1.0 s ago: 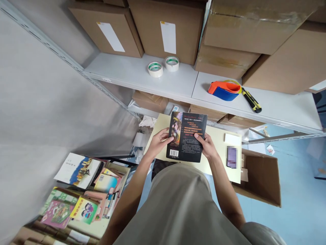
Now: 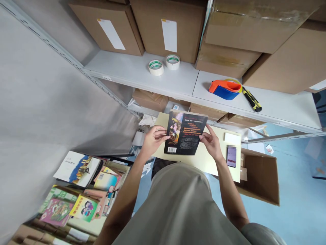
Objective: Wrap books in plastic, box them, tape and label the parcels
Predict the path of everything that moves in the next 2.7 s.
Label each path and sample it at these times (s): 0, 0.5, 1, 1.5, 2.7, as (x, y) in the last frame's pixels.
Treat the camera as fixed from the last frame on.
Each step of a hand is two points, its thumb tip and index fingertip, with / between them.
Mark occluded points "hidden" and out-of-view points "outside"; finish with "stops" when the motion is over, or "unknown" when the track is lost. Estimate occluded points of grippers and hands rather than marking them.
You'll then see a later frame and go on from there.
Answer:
book with dark illustrated cover: (185, 133) (181, 135) (173, 138) (165, 129) (165, 127)
left hand: (171, 137)/(165, 131) (168, 135)/(167, 139) (162, 136)/(161, 142) (157, 130)/(156, 132) (153, 132)/(154, 127)
right hand: (200, 136)/(201, 124) (195, 140)/(194, 144) (183, 138)/(187, 147) (168, 134)/(171, 138) (163, 128)/(167, 124)

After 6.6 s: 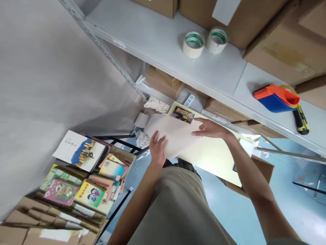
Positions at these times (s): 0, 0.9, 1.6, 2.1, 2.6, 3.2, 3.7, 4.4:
book with dark illustrated cover: (182, 118) (182, 118) (182, 118) (180, 122) (182, 120) (212, 129) (209, 149) (201, 146)
translucent plastic wrap sheet: (173, 135) (197, 145) (195, 142) (191, 143) (191, 143) (203, 148) (203, 148) (200, 146)
left hand: (166, 136)/(158, 131) (182, 144)/(178, 138) (181, 139)/(178, 130) (180, 121)/(176, 116) (181, 110)/(179, 109) (221, 122)/(214, 118) (208, 139)/(202, 139) (198, 137)/(195, 137)
right hand: (191, 133)/(192, 119) (223, 145)/(222, 140) (219, 142)/(220, 139) (185, 140)/(185, 143) (184, 141)/(185, 144) (221, 143)/(212, 139) (220, 152)/(217, 151) (223, 153)/(222, 155)

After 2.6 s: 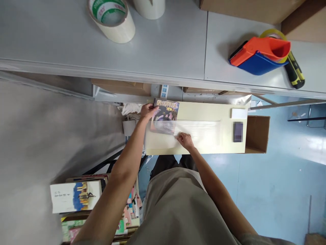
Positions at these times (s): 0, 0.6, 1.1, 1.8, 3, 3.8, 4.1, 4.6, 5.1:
book with dark illustrated cover: (165, 116) (198, 117) (203, 135) (196, 133) stops
translucent plastic wrap sheet: (184, 136) (197, 137) (197, 137) (194, 135) (197, 135) (201, 132) (203, 132) (201, 132) (201, 135)
left hand: (159, 107)/(156, 107) (204, 112)/(196, 108) (199, 127)/(193, 128) (189, 127)/(187, 127) (188, 130)/(185, 127) (193, 135)/(193, 135) (191, 134)/(191, 134) (192, 135)/(192, 135) (191, 134)/(190, 133)
right hand: (176, 137)/(179, 139) (214, 126)/(204, 124) (216, 134)/(212, 132) (219, 130)/(218, 133) (223, 131)/(220, 134) (196, 136)/(192, 133) (207, 131)/(206, 128) (204, 131)/(207, 125) (202, 127)/(206, 129)

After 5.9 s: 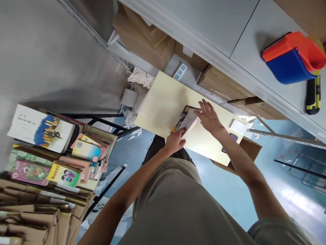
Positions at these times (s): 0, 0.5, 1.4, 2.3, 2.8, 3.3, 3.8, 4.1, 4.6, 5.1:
book with dark illustrated cover: (186, 122) (172, 117) (166, 113) (180, 118) stops
translucent plastic wrap sheet: (189, 122) (171, 116) (166, 113) (180, 118) stops
yellow and black utility knife: (314, 92) (314, 92) (314, 92) (314, 92) (314, 92) (302, 85) (251, 124) (204, 124) (176, 109) (172, 106)
left hand: (183, 140)/(185, 129) (167, 129)/(165, 129) (155, 115)/(156, 112) (173, 117)/(170, 113) (252, 114)/(256, 115) outside (180, 118)/(185, 114) (165, 114)/(170, 108) (163, 110)/(170, 103) (163, 107)/(171, 103)
right hand: (198, 120)/(192, 112) (181, 110)/(184, 104) (175, 109)/(181, 105) (186, 122)/(190, 120) (273, 122)/(264, 114) (301, 90)/(305, 85) (249, 129)/(254, 124) (203, 129)/(207, 124) (173, 114)/(178, 108) (171, 110)/(175, 104)

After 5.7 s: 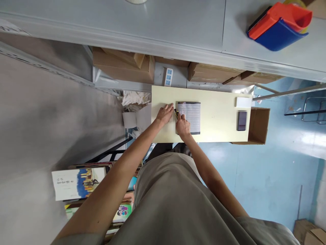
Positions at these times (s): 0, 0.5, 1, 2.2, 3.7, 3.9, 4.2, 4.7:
book with dark illustrated cover: (188, 118) (188, 118) (188, 118) (188, 118) (198, 120) (197, 120) (218, 121) (230, 121)
translucent plastic wrap sheet: (189, 118) (189, 118) (189, 118) (189, 118) (199, 120) (197, 120) (219, 122) (232, 121)
yellow and black utility knife: (178, 116) (179, 130) (190, 135) (310, 42) (310, 47) stops
left hand: (170, 114)/(175, 109) (169, 115)/(175, 108) (173, 118)/(175, 108) (253, 92)/(260, 91) unknown
right hand: (179, 121)/(178, 113) (182, 136)/(178, 130) (193, 140)/(189, 133) (307, 45)/(305, 39) (201, 119)/(203, 120) (199, 120)/(200, 119) (228, 123)/(219, 119) (240, 123)/(228, 118)

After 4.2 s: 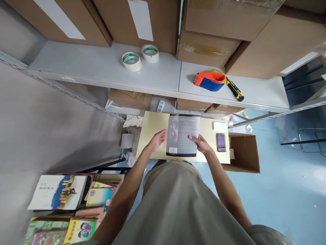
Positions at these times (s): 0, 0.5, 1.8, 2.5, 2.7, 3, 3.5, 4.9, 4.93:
book with dark illustrated cover: (183, 135) (191, 135) (187, 135) (183, 134) (184, 134) (176, 130) (157, 134) (136, 146) (136, 146)
translucent plastic wrap sheet: (183, 135) (191, 134) (188, 134) (184, 134) (184, 133) (177, 128) (157, 133) (136, 146) (136, 146)
left hand: (165, 130)/(170, 132) (183, 138)/(182, 134) (176, 135)/(177, 133) (186, 142)/(183, 130) (184, 140)/(181, 129) (179, 139)/(176, 131) (153, 135)/(154, 131) (121, 193)/(126, 191) (120, 200)/(126, 198)
right hand: (189, 137)/(186, 134) (198, 137)/(194, 134) (201, 134)/(192, 135) (188, 133)/(184, 136) (185, 133)/(183, 139) (179, 135)/(174, 134) (167, 136)/(168, 134) (129, 185)/(130, 176) (128, 190)/(129, 181)

